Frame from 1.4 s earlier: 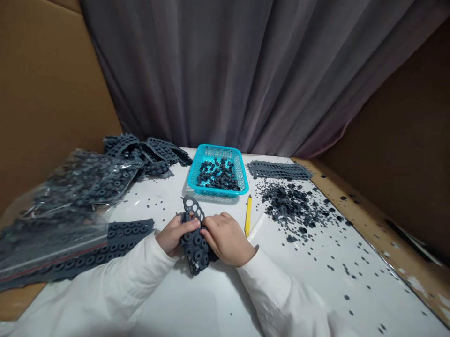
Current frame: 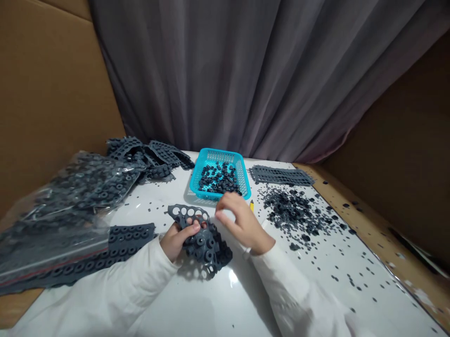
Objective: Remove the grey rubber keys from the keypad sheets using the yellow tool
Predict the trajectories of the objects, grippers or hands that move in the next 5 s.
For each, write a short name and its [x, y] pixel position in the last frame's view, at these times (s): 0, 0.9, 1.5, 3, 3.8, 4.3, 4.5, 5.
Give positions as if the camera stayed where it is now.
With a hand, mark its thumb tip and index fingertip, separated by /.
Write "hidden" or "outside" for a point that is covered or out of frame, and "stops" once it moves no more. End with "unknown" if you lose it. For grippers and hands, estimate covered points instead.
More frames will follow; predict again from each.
grey rubber keypad sheet: [202, 241] [202, 240] [196, 242] [204, 239] [195, 242] [188, 229] [189, 227] [190, 233]
left hand: [202, 225]/[197, 228] [205, 220]/[203, 227] [197, 218]/[197, 226] [190, 255]/[205, 224] [193, 206]/[194, 215] [181, 199]/[189, 208] [190, 207]/[188, 212] [201, 224]/[204, 228]
right hand: [215, 212]/[217, 214] [215, 216]/[219, 232] [233, 193]/[235, 193] [212, 220]/[218, 229] [212, 213]/[214, 228] [227, 191]/[231, 196] [222, 191]/[223, 189] [197, 233]/[208, 234]

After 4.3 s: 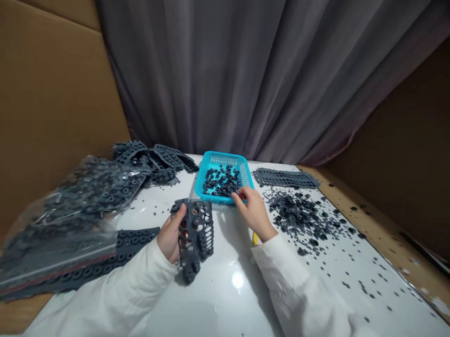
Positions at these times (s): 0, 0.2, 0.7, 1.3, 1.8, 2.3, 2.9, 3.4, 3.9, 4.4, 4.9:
grey rubber keypad sheet: [195, 234] [196, 232] [198, 238] [197, 250] [202, 241] [197, 226] [195, 239] [204, 251] [197, 224] [197, 244] [206, 235]
left hand: [188, 204]/[195, 213] [198, 212]/[194, 216] [209, 229]/[210, 233] [205, 225]/[206, 237] [201, 212]/[197, 232] [191, 205]/[196, 217] [202, 224]/[204, 224] [205, 218]/[202, 228] [196, 213]/[191, 224] [206, 234]/[207, 233] [199, 213]/[192, 229]
right hand: [233, 195]/[237, 200] [228, 195]/[229, 193] [205, 238]/[216, 240] [204, 236]/[215, 239] [215, 218]/[220, 229] [226, 192]/[232, 190] [201, 235]/[212, 239] [214, 220]/[220, 232] [234, 196]/[236, 185] [203, 237]/[215, 244] [216, 209]/[214, 215]

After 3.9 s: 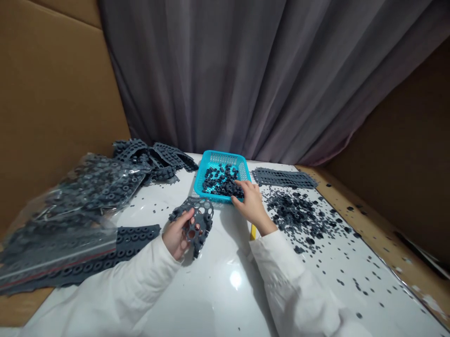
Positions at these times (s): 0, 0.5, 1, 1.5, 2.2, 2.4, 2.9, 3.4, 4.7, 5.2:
grey rubber keypad sheet: [197, 221] [196, 241] [205, 232] [200, 218] [198, 244] [199, 236] [191, 231] [203, 220] [199, 252] [197, 244]
left hand: [196, 210]/[191, 221] [205, 230]/[207, 230] [199, 211]/[191, 225] [186, 205]/[177, 220] [204, 219]/[196, 225] [202, 209]/[195, 219] [196, 207]/[197, 214] [200, 208]/[198, 218] [214, 241]/[211, 249] unknown
right hand: [234, 195]/[235, 184] [202, 234]/[214, 241] [215, 207]/[213, 213] [208, 196]/[201, 208] [204, 226]/[212, 237] [213, 211]/[217, 224] [244, 191]/[237, 202] [227, 197]/[232, 191] [211, 242]/[224, 252] [211, 223]/[215, 232]

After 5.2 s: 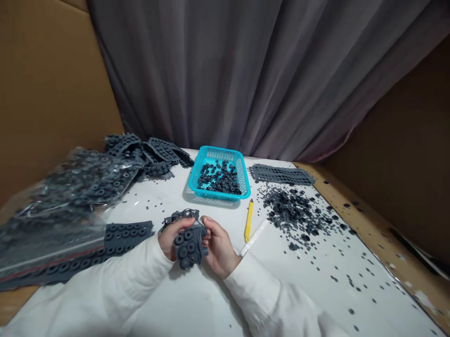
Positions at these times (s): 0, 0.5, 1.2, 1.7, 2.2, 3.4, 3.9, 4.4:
grey rubber keypad sheet: [188, 241] [188, 248] [190, 243] [191, 237] [190, 244] [188, 248] [190, 226] [187, 220]
right hand: [203, 220]/[208, 228] [200, 230]/[206, 241] [202, 218]/[204, 230] [204, 214]/[204, 222] [202, 218]/[202, 229] [201, 231]/[209, 247] [199, 212]/[199, 222] [196, 203]/[195, 214]

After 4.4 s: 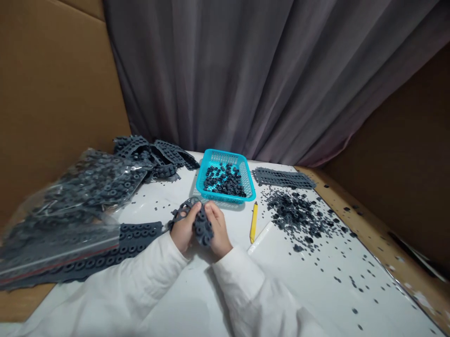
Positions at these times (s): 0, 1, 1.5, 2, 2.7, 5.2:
grey rubber keypad sheet: [197, 221] [191, 223] [197, 240] [193, 220] [192, 222] [203, 226]
left hand: [201, 203]/[202, 208] [208, 222]/[203, 217] [210, 211]/[204, 223] [197, 201]/[194, 210] [205, 212]/[201, 217] [211, 216]/[209, 217]
right hand: [206, 205]/[205, 215] [205, 225]/[218, 233] [206, 223]/[207, 239] [232, 203]/[227, 217] [202, 230]/[213, 237] [223, 215]/[228, 226]

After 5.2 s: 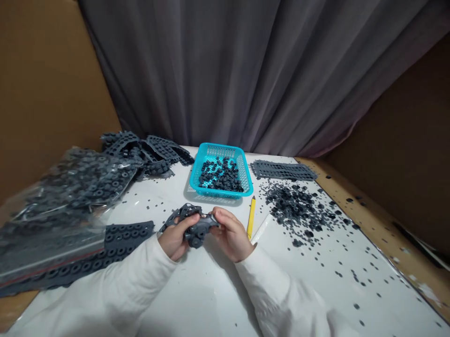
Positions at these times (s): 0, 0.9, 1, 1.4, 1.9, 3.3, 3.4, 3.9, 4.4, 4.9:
grey rubber keypad sheet: [193, 226] [189, 226] [190, 219] [193, 226] [197, 228] [215, 271] [214, 277] [208, 253] [206, 264] [207, 276]
left hand: [202, 215]/[201, 216] [196, 215]/[190, 214] [198, 217]/[192, 211] [204, 224]/[197, 210] [194, 213]/[201, 213] [220, 262]/[224, 260] [221, 287]/[228, 273] [205, 221]/[209, 213] [208, 226]/[208, 226] [212, 234]/[207, 244]
right hand: [214, 213]/[220, 224] [254, 195]/[240, 218] [255, 195]/[240, 218] [258, 199]/[241, 221] [264, 193]/[247, 219] [223, 207]/[219, 209] [208, 223]/[205, 227] [217, 215]/[218, 203] [212, 225]/[215, 222] [212, 232]/[228, 241]

